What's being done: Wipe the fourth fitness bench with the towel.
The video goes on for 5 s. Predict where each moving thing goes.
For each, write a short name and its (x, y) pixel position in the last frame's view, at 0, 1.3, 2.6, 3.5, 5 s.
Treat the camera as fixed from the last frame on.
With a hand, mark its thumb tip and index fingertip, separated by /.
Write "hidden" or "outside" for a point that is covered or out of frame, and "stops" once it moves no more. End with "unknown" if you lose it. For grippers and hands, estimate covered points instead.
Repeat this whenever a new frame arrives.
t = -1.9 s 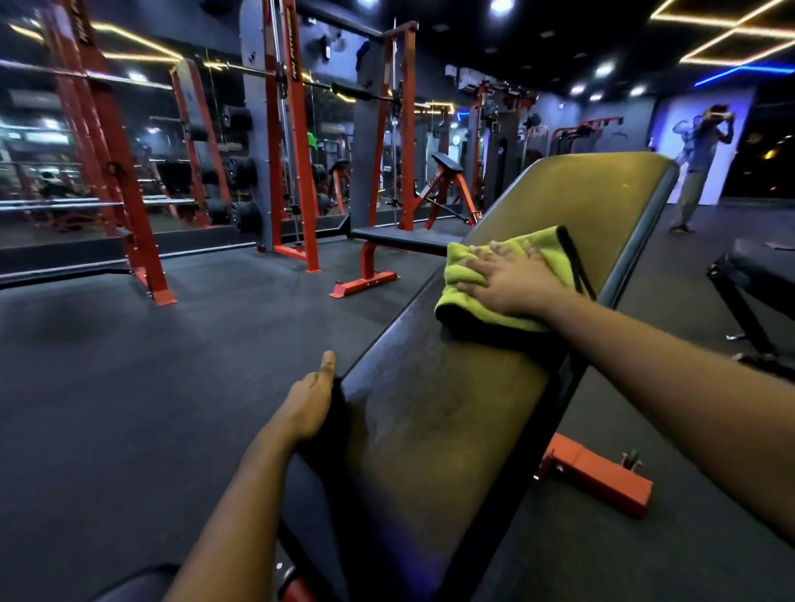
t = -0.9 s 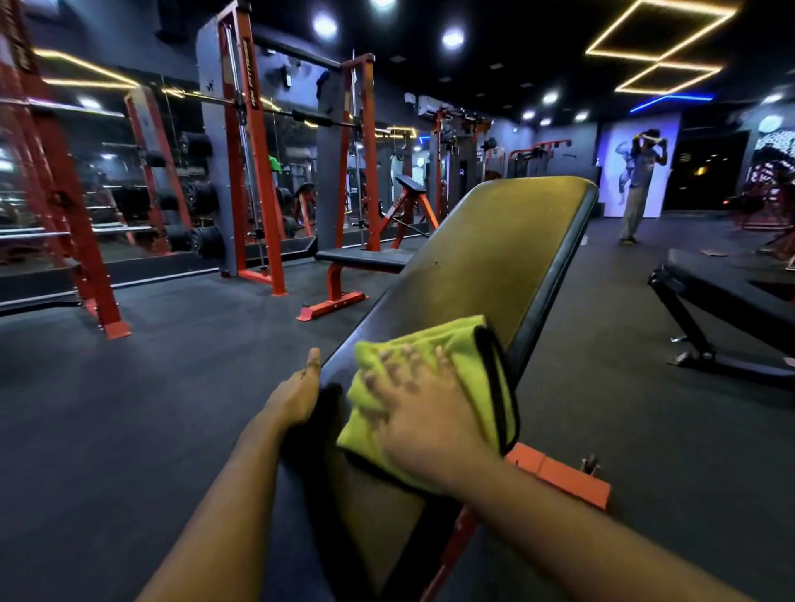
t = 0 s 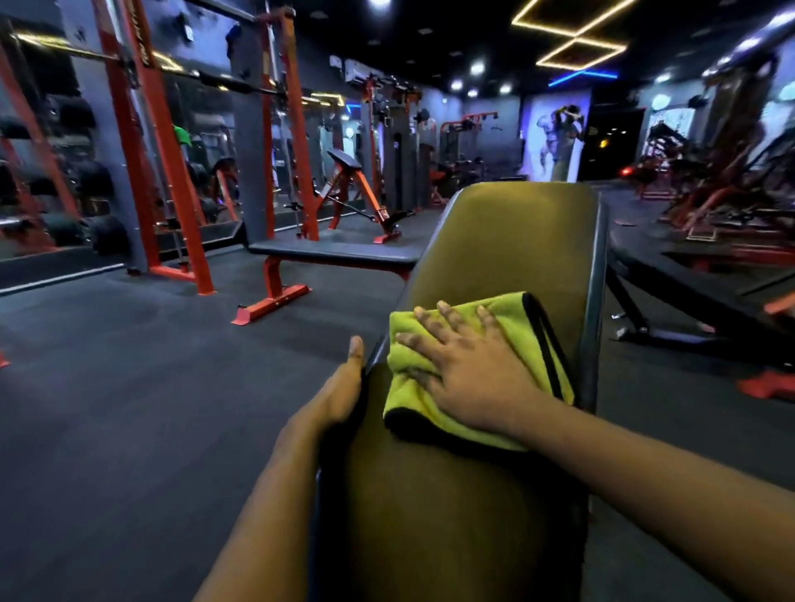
lime-green towel with black trim: (475, 370) (482, 228) (565, 202) (572, 236) (568, 233)
left hand: (361, 329)/(383, 369) (399, 276)/(392, 305) (398, 283)/(389, 309) stops
right hand: (408, 367)/(397, 328) (442, 227)/(431, 209) (534, 175)/(546, 169) (541, 209)/(546, 192) (538, 209)/(544, 195)

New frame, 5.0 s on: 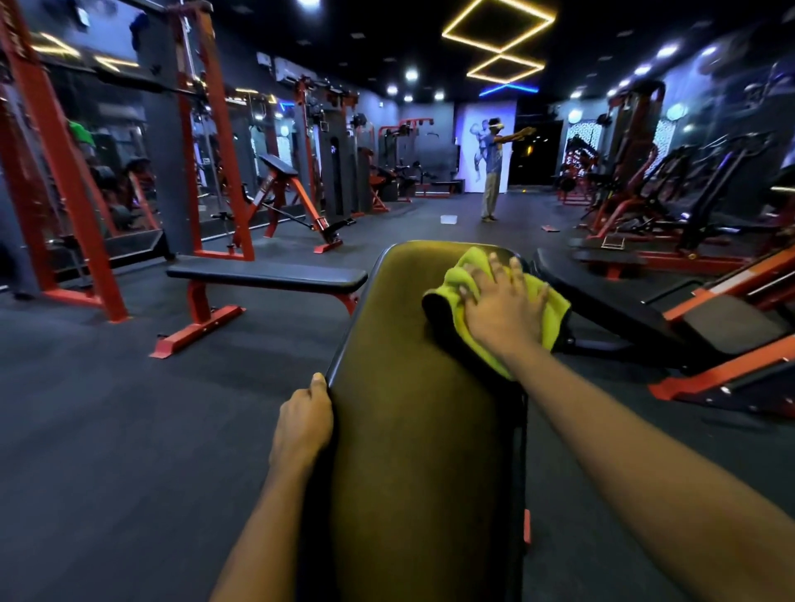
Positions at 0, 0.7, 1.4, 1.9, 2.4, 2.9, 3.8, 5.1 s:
lime-green towel with black trim: (494, 310) (448, 359) (457, 468) (399, 360) (402, 474) (501, 468) (496, 391) (471, 251)
left hand: (314, 373)/(313, 396) (315, 380)/(313, 396) (295, 429)/(305, 445) (234, 518)/(265, 555) (239, 526)/(257, 572) (308, 410)/(312, 410) (332, 347)/(326, 355) (336, 328)/(337, 352)
right hand: (463, 287)/(469, 267) (405, 351)/(403, 319) (402, 457)/(406, 405) (344, 358)/(342, 330) (343, 479)/(335, 432) (483, 436)/(542, 398) (494, 352)/(551, 332) (449, 223)/(457, 223)

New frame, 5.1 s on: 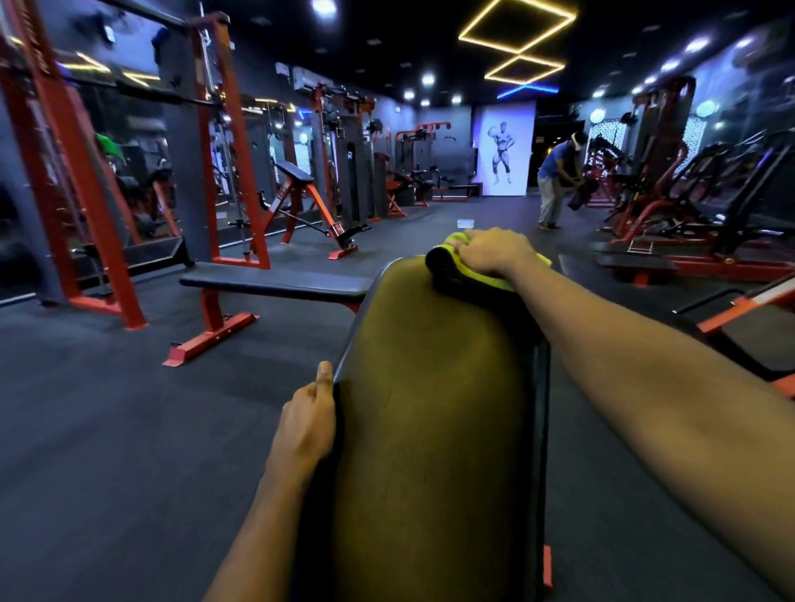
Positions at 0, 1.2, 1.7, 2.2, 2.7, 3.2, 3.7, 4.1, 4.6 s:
lime-green towel with black trim: (482, 267) (398, 296) (385, 302) (353, 365) (296, 495) outside outside outside outside
left hand: (322, 360)/(328, 383) (309, 366)/(314, 386) (295, 401)/(295, 422) (226, 547)/(222, 561) outside outside unknown
right hand: (457, 236)/(467, 235) (347, 308)/(349, 291) (327, 319)/(342, 314) (286, 397)/(312, 383) (206, 546)/(238, 502) outside outside outside unknown

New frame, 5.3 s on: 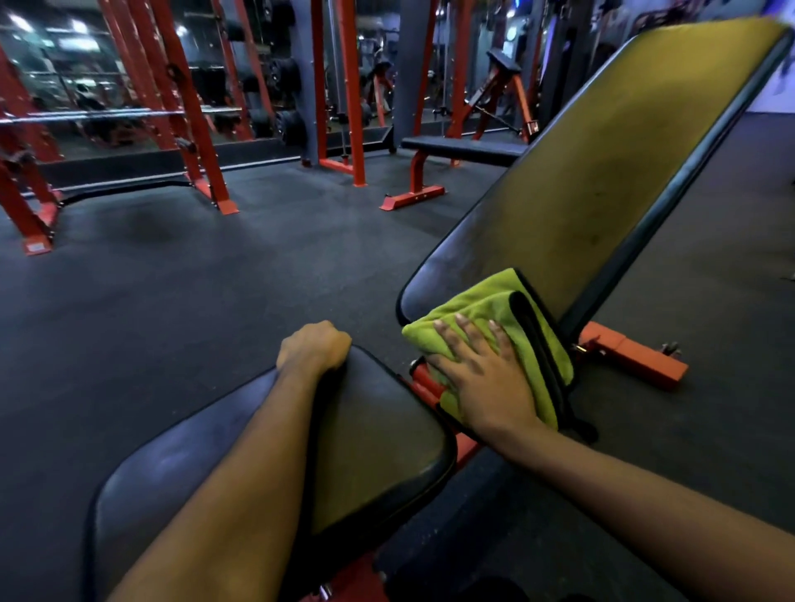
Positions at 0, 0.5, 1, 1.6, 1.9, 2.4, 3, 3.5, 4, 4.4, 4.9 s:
lime-green towel with black trim: (493, 351) (476, 326) (538, 305) (600, 249) (564, 269) (615, 186) (603, 127) (680, 127) (715, 102) (714, 92) (737, 80)
left hand: (336, 335)/(329, 340) (335, 336)/(327, 338) (339, 335)/(331, 339) (437, 263)/(429, 255) (429, 259)/(425, 256) (431, 240)/(435, 252) (508, 153)/(506, 175) (540, 129)/(537, 150) (542, 120)/(536, 150) (565, 93)/(554, 123) (565, 96)/(553, 124)
right hand: (445, 381)/(431, 363) (420, 327)/(411, 306) (488, 287)/(491, 269) (577, 222)/(585, 206) (517, 258)/(516, 242) (573, 170)/(573, 155) (552, 121)/(548, 110) (668, 108)/(718, 81) (744, 53)/(791, 55) (723, 57)/(777, 39) (761, 37)/outside

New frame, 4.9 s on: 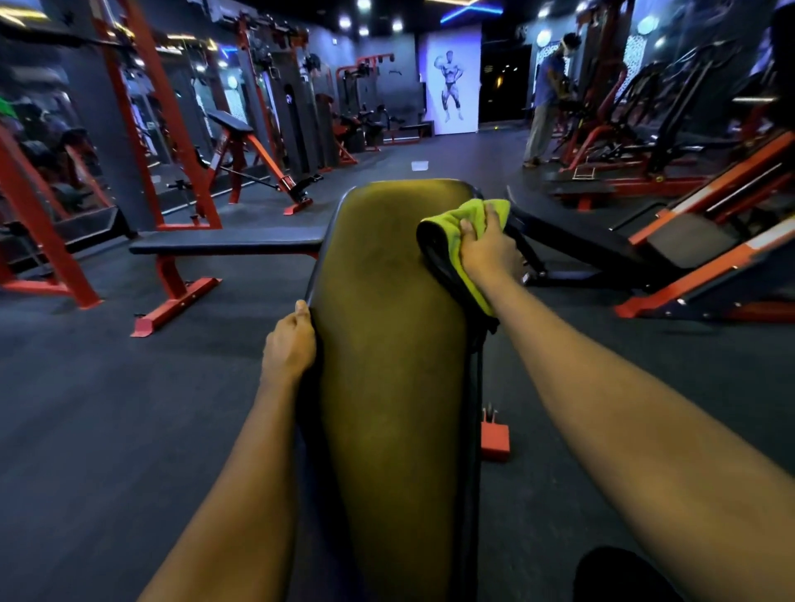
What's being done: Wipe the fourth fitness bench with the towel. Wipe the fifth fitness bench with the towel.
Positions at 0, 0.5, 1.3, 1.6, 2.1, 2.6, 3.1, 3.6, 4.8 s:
lime-green towel with black trim: (465, 257) (459, 394) (456, 346) (458, 265) (463, 217) (461, 37) outside outside (418, 65)
left hand: (298, 301)/(298, 318) (299, 306)/(295, 318) (284, 343)/(280, 348) (300, 302)/(298, 322) (328, 249)/(311, 262) (362, 23)/outside outside outside (384, 35)/(391, 32)
right hand: (469, 223)/(492, 207) (469, 350)/(499, 325) (466, 300)/(496, 279) (469, 222)/(493, 207) (466, 178)/(472, 171) outside outside (570, 1)/outside (449, 68)/(448, 54)

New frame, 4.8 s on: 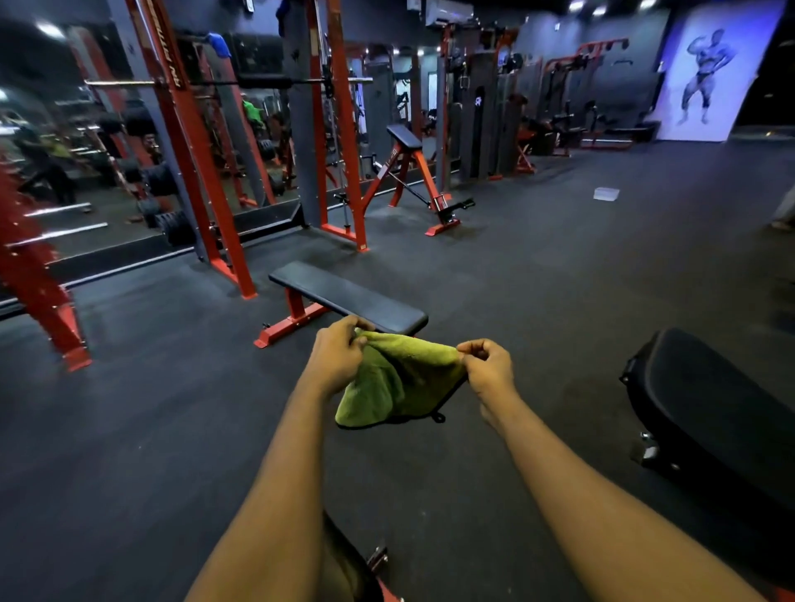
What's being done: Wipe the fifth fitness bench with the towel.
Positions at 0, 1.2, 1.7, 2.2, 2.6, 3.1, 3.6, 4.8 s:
lime-green towel with black trim: (397, 377) (370, 322) (311, 291) (298, 270) (312, 269) (346, 284) (376, 298) (398, 329)
left hand: (359, 339)/(372, 333) (327, 291)/(330, 297) (276, 282)/(279, 279) (274, 259)/(270, 257) (293, 262)/(291, 259) (340, 275)/(338, 273) (371, 291)/(371, 289) (400, 298)/(401, 300)
right hand: (463, 364)/(459, 354) (386, 298)/(394, 293) (330, 275)/(327, 263) (316, 264)/(316, 263) (329, 266)/(330, 263) (364, 285)/(372, 284) (392, 299)/(397, 296) (395, 316)/(409, 319)

